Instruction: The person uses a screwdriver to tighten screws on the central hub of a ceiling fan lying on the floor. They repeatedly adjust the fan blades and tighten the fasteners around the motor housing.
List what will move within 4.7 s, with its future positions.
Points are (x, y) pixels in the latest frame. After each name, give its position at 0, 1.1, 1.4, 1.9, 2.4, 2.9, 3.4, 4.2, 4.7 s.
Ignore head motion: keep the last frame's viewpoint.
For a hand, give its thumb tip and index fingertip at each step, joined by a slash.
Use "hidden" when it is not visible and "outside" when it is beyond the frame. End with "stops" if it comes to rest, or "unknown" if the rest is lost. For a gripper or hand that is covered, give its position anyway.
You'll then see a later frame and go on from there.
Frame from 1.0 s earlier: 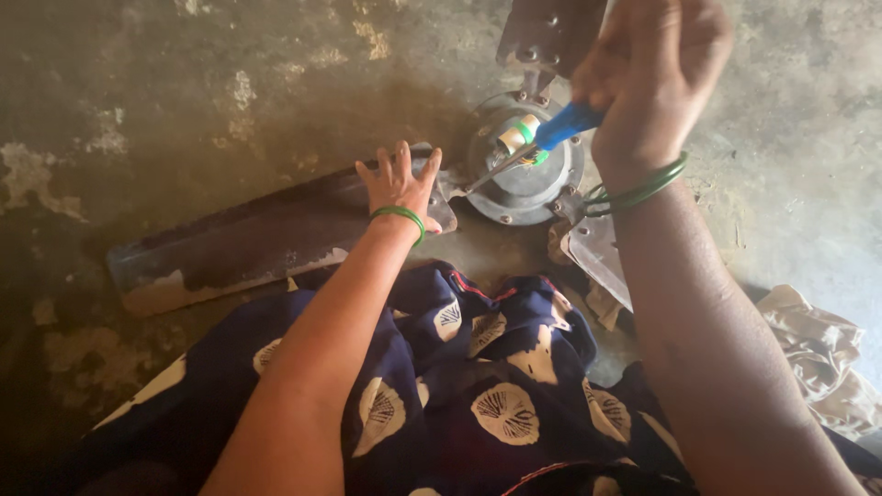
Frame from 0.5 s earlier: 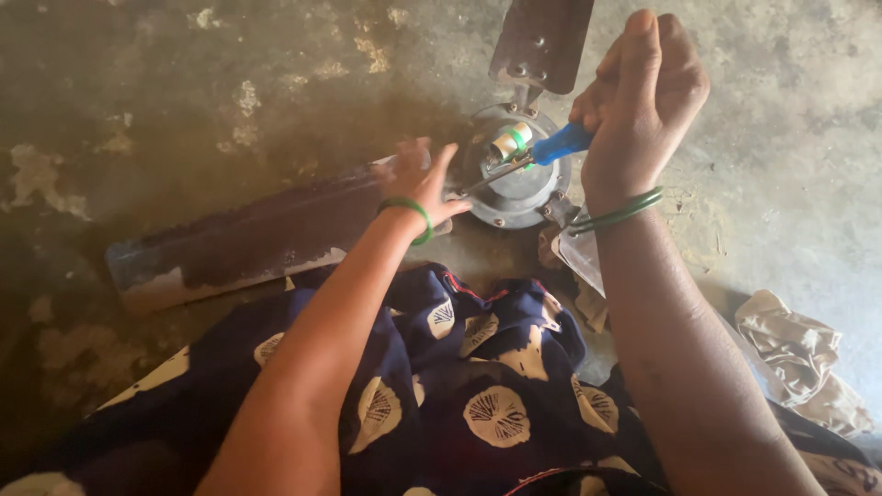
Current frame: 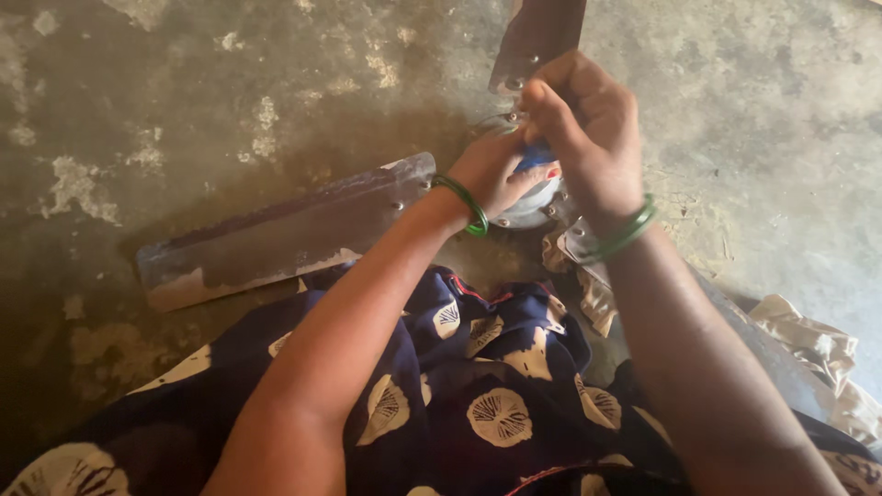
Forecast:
blue-handled screwdriver: (531, 156) (511, 161) (509, 160) (499, 174) (490, 169) (510, 168) (535, 168) (557, 157) (532, 152)
left hand: (548, 172)/(544, 143) (535, 167)/(528, 150) (537, 168)/(529, 141) (451, 214)/(438, 145) (423, 237)/(413, 156) (422, 236)/(414, 155) (423, 238)/(414, 156) (440, 235)/(415, 159) (436, 239)/(419, 157)
right hand: (543, 81)/(536, 101) (489, 115)/(501, 110) (521, 174)/(501, 142) (541, 159)/(504, 155) (534, 153)/(502, 135) (539, 171)/(537, 134) (562, 170)/(576, 140) (589, 167)/(615, 134) (563, 162)/(593, 133)

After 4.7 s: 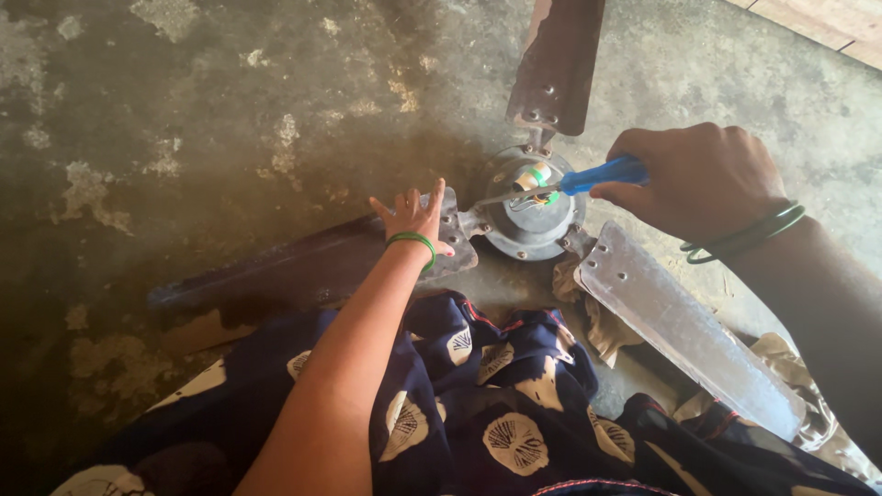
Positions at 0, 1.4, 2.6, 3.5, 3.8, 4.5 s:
right hand: (599, 194)/(625, 169) (597, 188)/(605, 155) (580, 189)/(622, 166) (569, 193)/(610, 166) stops

